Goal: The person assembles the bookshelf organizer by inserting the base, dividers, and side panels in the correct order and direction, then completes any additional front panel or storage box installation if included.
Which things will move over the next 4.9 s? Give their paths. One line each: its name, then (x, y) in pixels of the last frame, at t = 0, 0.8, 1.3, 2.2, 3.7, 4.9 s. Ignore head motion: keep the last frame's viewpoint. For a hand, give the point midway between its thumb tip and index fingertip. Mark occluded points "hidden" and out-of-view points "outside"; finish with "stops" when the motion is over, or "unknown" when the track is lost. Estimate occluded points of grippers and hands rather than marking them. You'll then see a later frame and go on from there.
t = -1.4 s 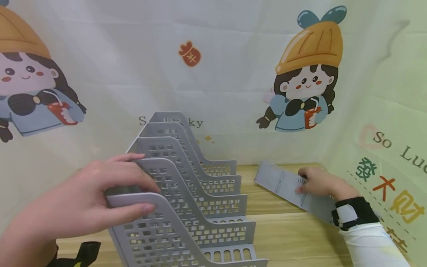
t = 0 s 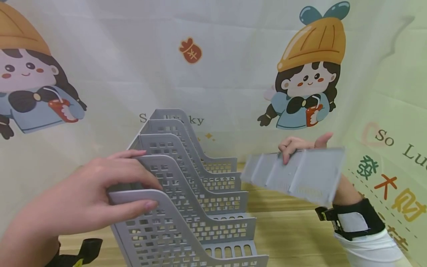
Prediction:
long gray front panel: hidden (261, 192) (258, 193) (256, 194) (255, 195) (252, 206)
left hand: (158, 195) (144, 155) (145, 156) stops

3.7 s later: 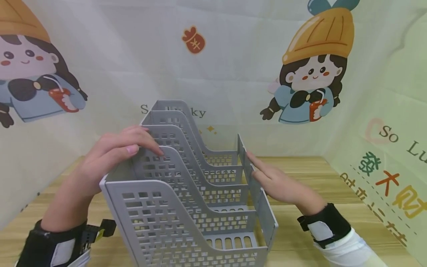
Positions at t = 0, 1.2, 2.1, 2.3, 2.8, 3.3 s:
gray slotted file organizer: (184, 187) (186, 187) (192, 182) (204, 182) (209, 180) (220, 164)
long gray front panel: (256, 189) (252, 199) (249, 219) (241, 241) (211, 243) (223, 218)
left hand: (148, 149) (148, 150) (161, 172) (154, 164) (181, 182) (190, 202)
right hand: (242, 157) (239, 177) (228, 209) (219, 234) (210, 228) (219, 207)

